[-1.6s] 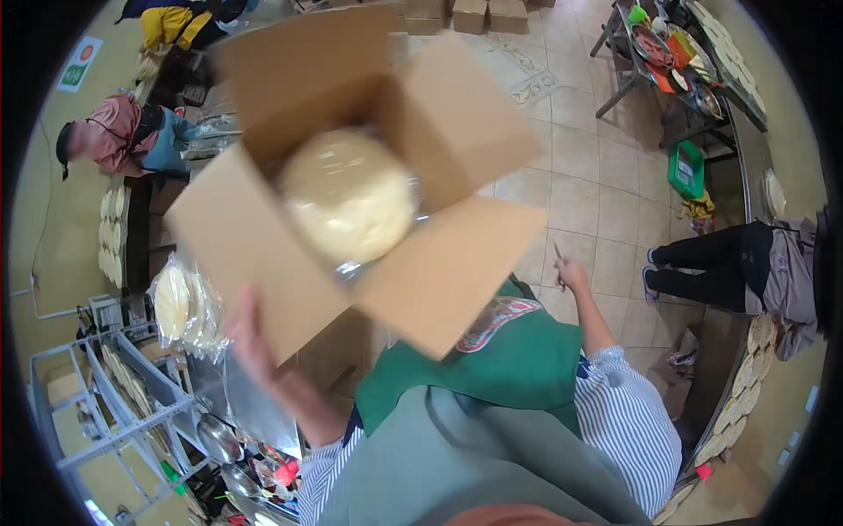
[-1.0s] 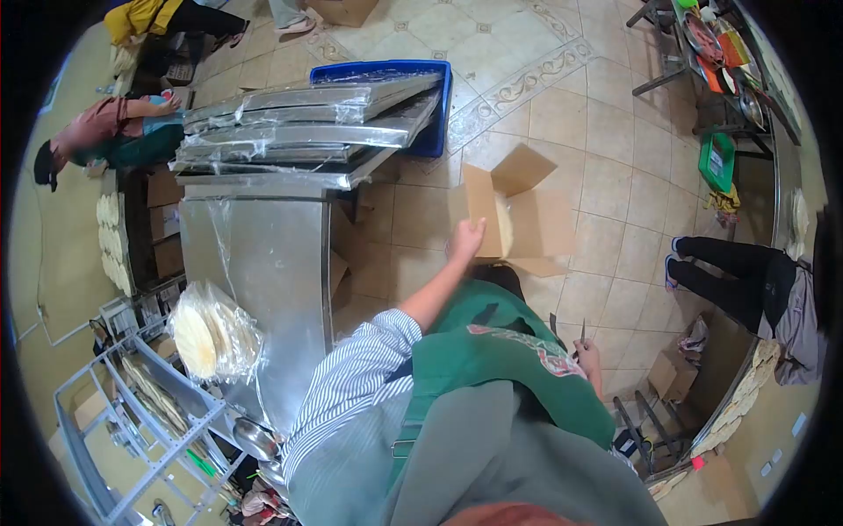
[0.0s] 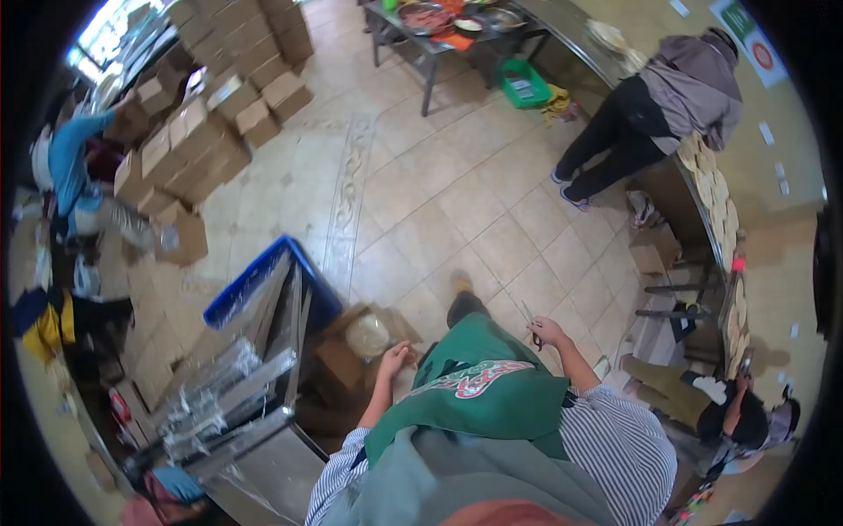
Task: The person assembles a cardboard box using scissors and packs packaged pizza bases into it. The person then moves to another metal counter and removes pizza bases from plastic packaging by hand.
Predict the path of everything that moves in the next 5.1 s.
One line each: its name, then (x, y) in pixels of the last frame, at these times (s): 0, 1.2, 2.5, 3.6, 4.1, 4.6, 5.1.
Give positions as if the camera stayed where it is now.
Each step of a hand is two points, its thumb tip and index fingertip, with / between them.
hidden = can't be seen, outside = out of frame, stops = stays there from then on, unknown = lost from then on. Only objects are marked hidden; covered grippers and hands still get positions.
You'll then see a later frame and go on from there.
scissors: (533, 327) (510, 54) hidden hidden hidden hidden hidden
left hand: (406, 347)/(410, 343) (384, 61)/(377, 63) (510, 2)/(509, 8) (559, 1)/(559, 3) (557, 15)/(555, 17) (582, 1)/outside (591, 1)/(590, 5)
right hand: (527, 327)/(531, 330) (509, 49)/(509, 49) (606, 49)/(603, 54) (587, 20)/(590, 15) (590, 26)/(599, 29) (611, 11)/(614, 13) (618, 16)/(620, 18)

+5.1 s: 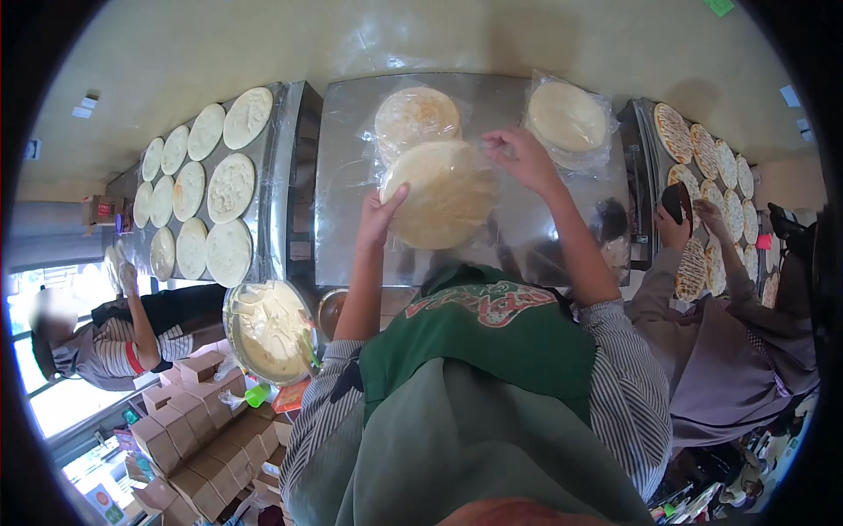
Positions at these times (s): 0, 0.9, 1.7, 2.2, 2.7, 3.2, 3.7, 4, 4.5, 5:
pale pizza base: (439, 195) (416, 177) (422, 194) (421, 202) (441, 212) (458, 216) (470, 215) (468, 223) (479, 219) (496, 231)
clear plastic bag: (444, 192) (425, 175) (444, 193) (448, 200) (447, 212) (463, 217) (471, 215) (466, 220) (467, 215) (479, 226)
left hand: (406, 189)/(409, 184) (362, 186)/(378, 180) (365, 189)/(381, 184) (365, 198)/(381, 195) (396, 199)/(406, 205) (410, 192)/(422, 197) (424, 181)/(438, 192) (427, 182)/(432, 189) (408, 182)/(425, 190) (408, 181)/(426, 186)
right hand: (490, 154)/(493, 141) (485, 159)/(485, 165) (529, 174)/(535, 167) (542, 198)/(530, 191) (495, 222)/(498, 202) (507, 231)/(508, 195) (512, 223)/(507, 199) (509, 231)/(504, 207) (520, 227)/(515, 211) (532, 224)/(530, 210)

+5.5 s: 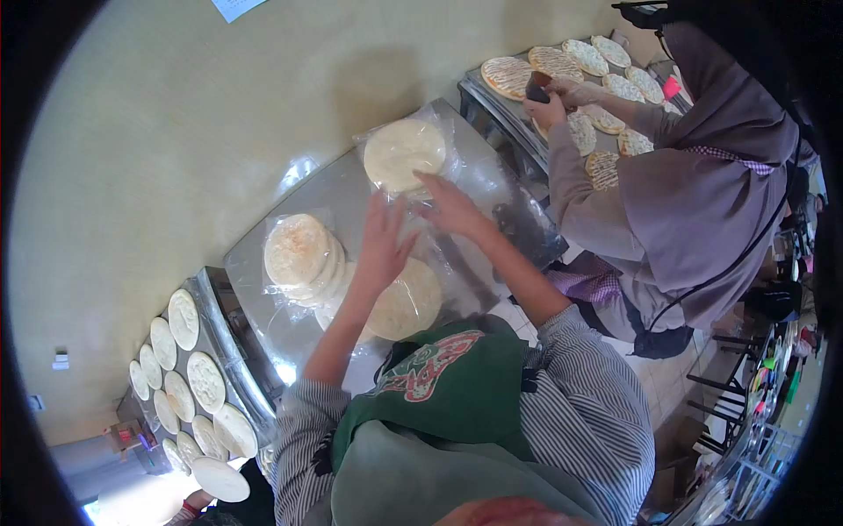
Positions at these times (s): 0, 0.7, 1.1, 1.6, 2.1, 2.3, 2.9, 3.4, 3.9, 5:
left hand: (413, 233)/(403, 196) (420, 129)/(408, 125) (314, 156)/(328, 145) (339, 215)/(340, 216) (383, 330)/(352, 317) (371, 340)/(338, 336) (301, 319)/(286, 328) (366, 313)/(323, 308) (349, 316)/(347, 312) (340, 300)/(355, 291)
right hand: (417, 210)/(420, 172) (433, 133)/(426, 120) (487, 98)/(466, 87) (468, 137)/(451, 140) (443, 230)/(448, 226) (449, 231)/(460, 214) (432, 135)/(479, 113) (386, 91)/(438, 50) (273, 298)/(221, 274) (431, 267)/(435, 259)

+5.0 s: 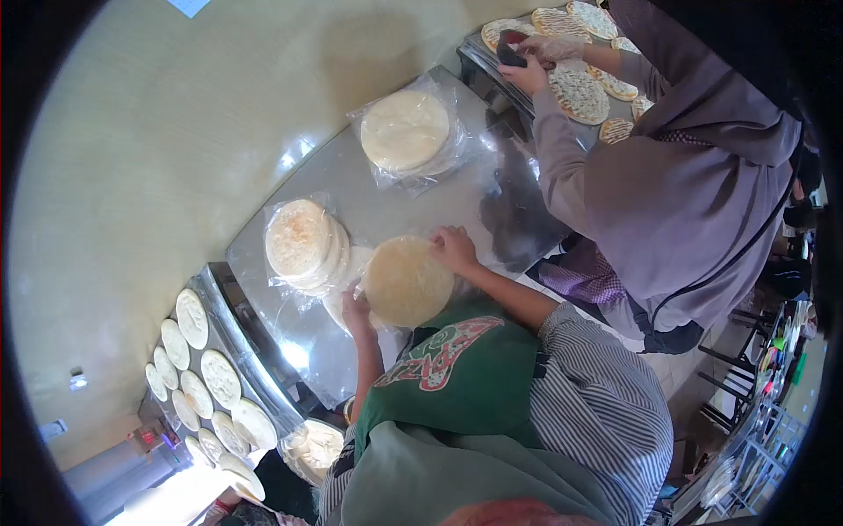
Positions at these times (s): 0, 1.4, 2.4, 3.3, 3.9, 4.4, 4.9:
pale pizza base: (408, 280) (438, 272) (497, 210) stops
pizza base with browned underside: (345, 297) (345, 297) (345, 297) (386, 273) (383, 267) (398, 282) (360, 285)
clear plastic bag: (400, 281) (374, 306) (323, 356) stops
clear plastic bag: (340, 302) (340, 302) (340, 302) (375, 268) (387, 263) (395, 270) (355, 282)
left hand: (343, 291)/(358, 279) (352, 295)/(370, 287) (311, 378)/(319, 366) (305, 366)/(287, 356) (386, 290)/(384, 281) (392, 306)/(393, 303) (362, 312)/(357, 300)
right hand: (434, 249)/(438, 241) (457, 259)/(451, 244) (492, 252)/(485, 230) (426, 240)/(418, 226) (422, 246)/(439, 211) (403, 180)/(406, 188) (395, 178)/(398, 191)

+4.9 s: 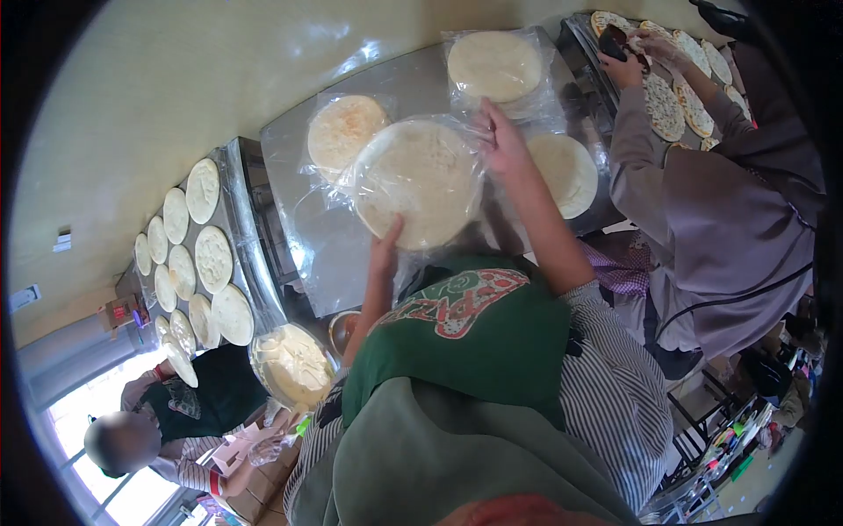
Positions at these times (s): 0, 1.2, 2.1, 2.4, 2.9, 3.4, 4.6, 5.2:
pizza base with browned underside: (418, 184) (431, 201) (464, 193) (469, 191) (458, 201) (455, 215) (474, 223) (558, 173)
clear plastic bag: (415, 179) (440, 189) (460, 201) (462, 200) (442, 207) (429, 223) (364, 233) (332, 283)
left hand: (400, 218)/(394, 206) (386, 227)/(370, 213) (460, 195)/(459, 204) (476, 198)/(472, 206) (419, 206)/(398, 187) (405, 204)/(413, 223) (344, 200)/(353, 206) (276, 273)/(287, 266)
right hand: (486, 99)/(484, 111) (506, 173)/(509, 177) (533, 166)/(537, 166) (547, 169)/(551, 156) (495, 195)/(504, 179) (493, 210)/(496, 189) (512, 217)/(505, 206) (544, 186)/(553, 164)

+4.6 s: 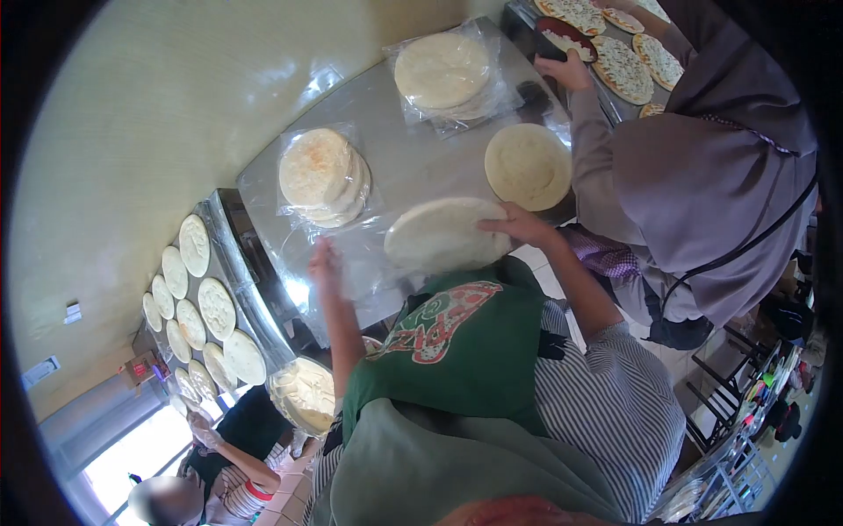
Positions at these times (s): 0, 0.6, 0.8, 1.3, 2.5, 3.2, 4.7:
pizza base with browned underside: (448, 235) (528, 164) stops
clear plastic bag: (353, 259) (333, 312) (340, 317) (403, 260) stops
stack of plastic-wrapped pale pizza bases: (444, 75) (444, 75) (444, 75) (438, 73) (398, 162) stops
left hand: (318, 238)/(328, 241) (272, 316)/(282, 307) (272, 313)/(280, 307) (407, 109)/(392, 96) (335, 285)/(341, 275) (373, 206)/(355, 179) (402, 168)/(390, 152)
right hand: (481, 224)/(474, 213) (514, 182)/(518, 157) (507, 61)/(513, 60) (486, 46)/(489, 63) (433, 165)/(456, 138) (428, 136)/(445, 95) (492, 131)/(488, 132)

